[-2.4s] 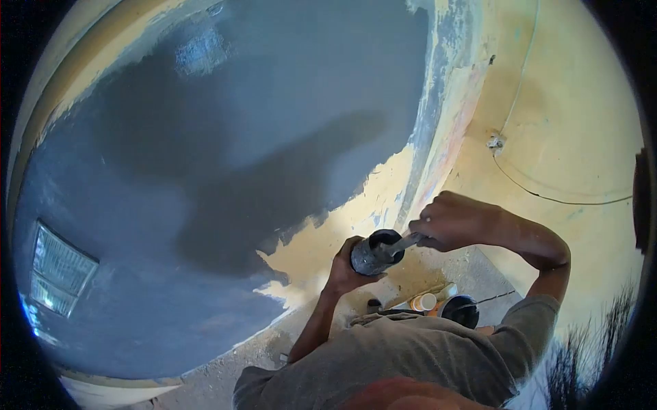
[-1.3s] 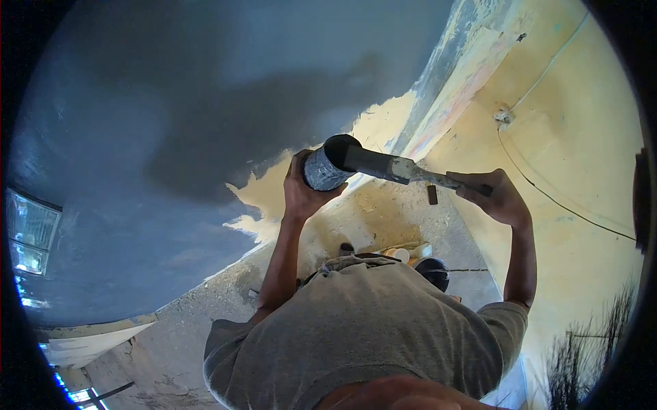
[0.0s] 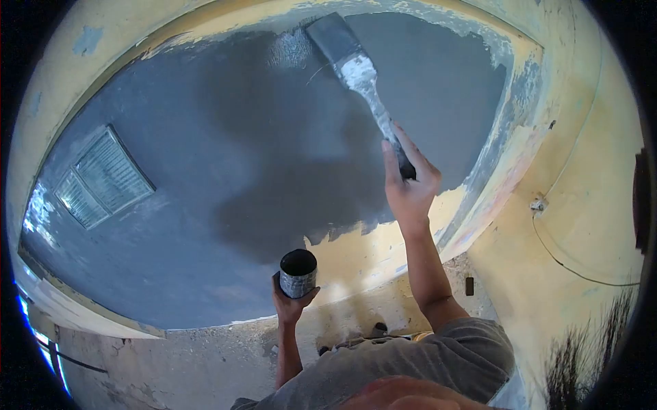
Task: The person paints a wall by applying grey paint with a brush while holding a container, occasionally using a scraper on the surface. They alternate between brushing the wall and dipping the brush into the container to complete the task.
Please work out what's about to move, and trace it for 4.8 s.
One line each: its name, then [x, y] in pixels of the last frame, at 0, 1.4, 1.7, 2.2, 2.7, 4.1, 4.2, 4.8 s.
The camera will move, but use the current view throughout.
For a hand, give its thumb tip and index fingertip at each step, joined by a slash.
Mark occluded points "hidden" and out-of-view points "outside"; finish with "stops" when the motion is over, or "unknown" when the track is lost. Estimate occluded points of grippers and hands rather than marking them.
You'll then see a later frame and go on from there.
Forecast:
small paint-stained can: [298, 274] [274, 275] [271, 276] [276, 276] [262, 283] [265, 287] [265, 289] [272, 291]
wide long-handled paintbrush: [360, 78] [319, 77] [297, 128] [262, 111] [214, 89] [157, 126] [217, 90] [213, 104]
left hand: [316, 289]/[289, 272] [289, 294]/[267, 274] [284, 292]/[265, 271] [290, 295]/[271, 269] [278, 303]/[259, 280] [278, 305]/[262, 285] [278, 308]/[261, 287] [284, 311]/[267, 290]
right hand: [388, 145]/[396, 124] [338, 154]/[352, 133] [318, 191]/[329, 173] [288, 176]/[300, 155] [249, 159]/[257, 140] [196, 173]/[200, 154] [249, 146]/[261, 126] [248, 163]/[253, 142]

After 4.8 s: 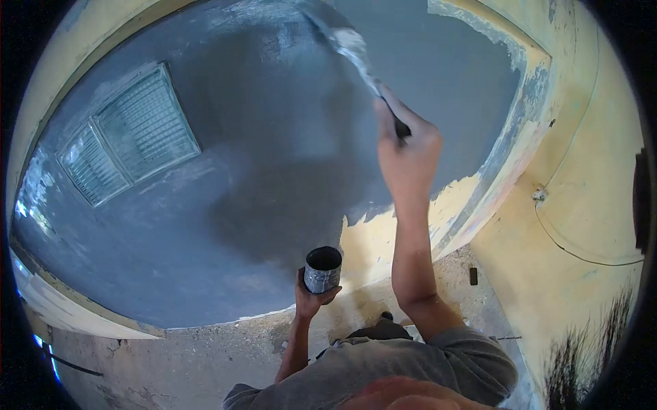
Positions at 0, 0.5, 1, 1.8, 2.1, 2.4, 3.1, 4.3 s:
small paint-stained can: [322, 270] [314, 272] [295, 277] [276, 278] [283, 276] [291, 272] [312, 269] [393, 234]
wide long-handled paintbrush: [352, 47] [285, 45] [241, 95] [219, 102] [230, 88] [233, 53] [380, 35] [466, 82]
left hand: [338, 289]/[315, 269] [330, 290]/[305, 272] [315, 293]/[290, 279] [295, 288]/[273, 278] [301, 289]/[280, 278] [310, 288]/[287, 274] [329, 284]/[307, 269] [411, 248]/[386, 235]
right hand: [384, 107]/[385, 91] [334, 117]/[332, 92] [289, 155]/[285, 137] [267, 155]/[263, 138] [274, 143]/[272, 128] [285, 105]/[283, 89] [411, 92]/[414, 81] [479, 128]/[476, 120]

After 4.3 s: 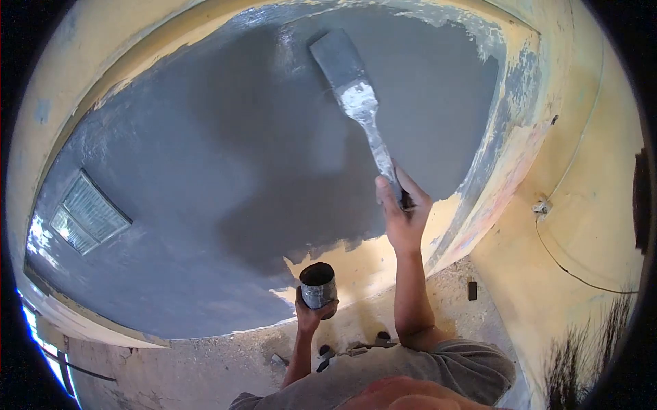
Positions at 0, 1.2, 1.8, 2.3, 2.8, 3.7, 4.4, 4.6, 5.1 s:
small paint-stained can: [318, 285] [299, 290] [309, 283] [304, 284] [313, 288] [332, 284] [352, 278] [352, 277] [366, 278]
wide long-handled paintbrush: [361, 107] [331, 72] [355, 59] [371, 66] [382, 71] [417, 60] [442, 79] [464, 48] [478, 76]
left hand: [335, 301]/[313, 284] [314, 311]/[296, 288] [325, 302]/[304, 281] [319, 302]/[299, 283] [327, 307]/[307, 285] [345, 305]/[327, 282] [366, 299]/[347, 275] [366, 297]/[347, 273] [381, 298]/[361, 274]
right hand: [384, 176]/[386, 161] [360, 148]/[366, 123] [387, 138]/[393, 112] [406, 141]/[415, 115] [410, 135]/[416, 113] [450, 118]/[451, 105] [473, 126]/[472, 113] [495, 105]/[491, 93] [506, 129]/[502, 114]

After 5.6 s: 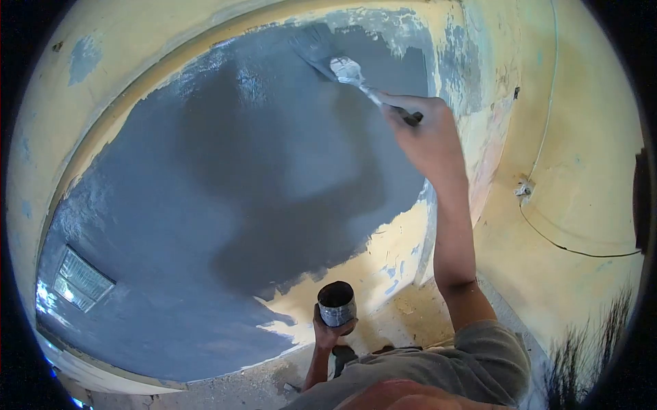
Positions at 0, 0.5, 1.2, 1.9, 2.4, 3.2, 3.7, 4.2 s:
small paint-stained can: [337, 303] [323, 305] [330, 308] [339, 316] [337, 311] [347, 306] [335, 308] [327, 309]
wide long-handled paintbrush: [349, 73] [367, 72] [349, 61] [311, 100] [364, 111] [396, 52] [420, 95] [366, 56]
left hand: [354, 319]/[331, 299] [342, 321]/[319, 302] [349, 325]/[324, 307] [358, 331]/[333, 315] [355, 328]/[332, 309] [367, 324]/[344, 306] [353, 324]/[329, 308] [347, 325]/[322, 306]
right hand: [391, 110]/[388, 96] [415, 121]/[412, 104] [397, 115]/[397, 97] [360, 151]/[358, 138] [414, 154]/[408, 139] [434, 91]/[428, 81] [458, 144]/[463, 123] [413, 111]/[411, 89]

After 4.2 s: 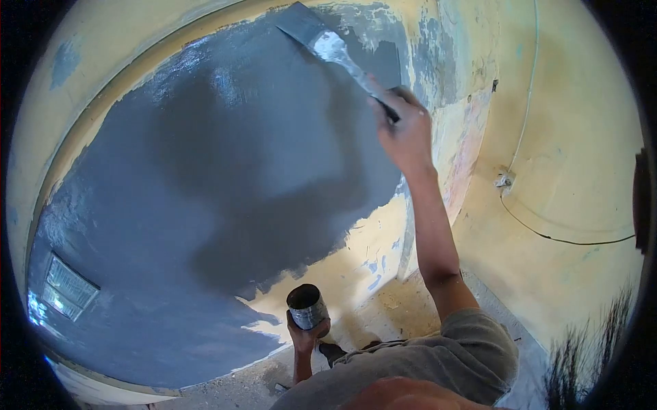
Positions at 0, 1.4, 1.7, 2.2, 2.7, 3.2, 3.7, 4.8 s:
small paint-stained can: [307, 305] [314, 299] [317, 298] [314, 293] [314, 296] [318, 295] [315, 297] [272, 313]
wide long-handled paintbrush: [333, 49] [381, 62] [381, 43] [399, 61] [401, 46] [401, 83] [414, 96] [373, 267]
left hand: [327, 322]/[301, 303] [331, 316]/[307, 295] [334, 314]/[309, 293] [333, 311]/[309, 290] [332, 311]/[307, 293] [337, 310]/[313, 289] [335, 313]/[310, 294] [287, 320]/[247, 304]
right hand: [381, 102]/[378, 80] [417, 96]/[411, 81] [416, 81]/[410, 65] [436, 95]/[433, 84] [440, 85]/[436, 72] [433, 110]/[432, 100] [450, 127]/[448, 113] [409, 273]/[400, 253]

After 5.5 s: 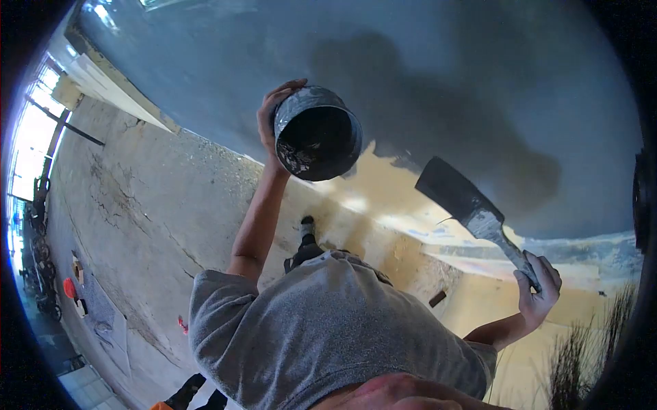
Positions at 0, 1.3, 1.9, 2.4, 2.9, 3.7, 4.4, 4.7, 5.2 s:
small paint-stained can: [316, 133] [361, 195] [401, 211] [413, 206] [441, 211] [455, 223] [506, 229] [502, 231] [505, 240]
wide long-handled paintbrush: [487, 227] [392, 186] [440, 211] [464, 219] [476, 248] [478, 286] [583, 287] hidden hidden
left hand: [305, 93]/[274, 70] [359, 219]/[362, 179] [384, 232]/[413, 195] [401, 220]/[419, 194] [432, 225]/[441, 192] [444, 240]/[459, 206] [496, 257]/[506, 221] [495, 257]/[500, 224] [498, 265]/[505, 235]
right hand: [515, 276]/[530, 253] [409, 191]/[409, 184] [440, 210]/[442, 210] [498, 233]/[489, 233] [512, 300]/[497, 289] [493, 331]/[487, 339] [561, 337]/[564, 325] [609, 311]/[614, 299] [603, 316]/[608, 305]

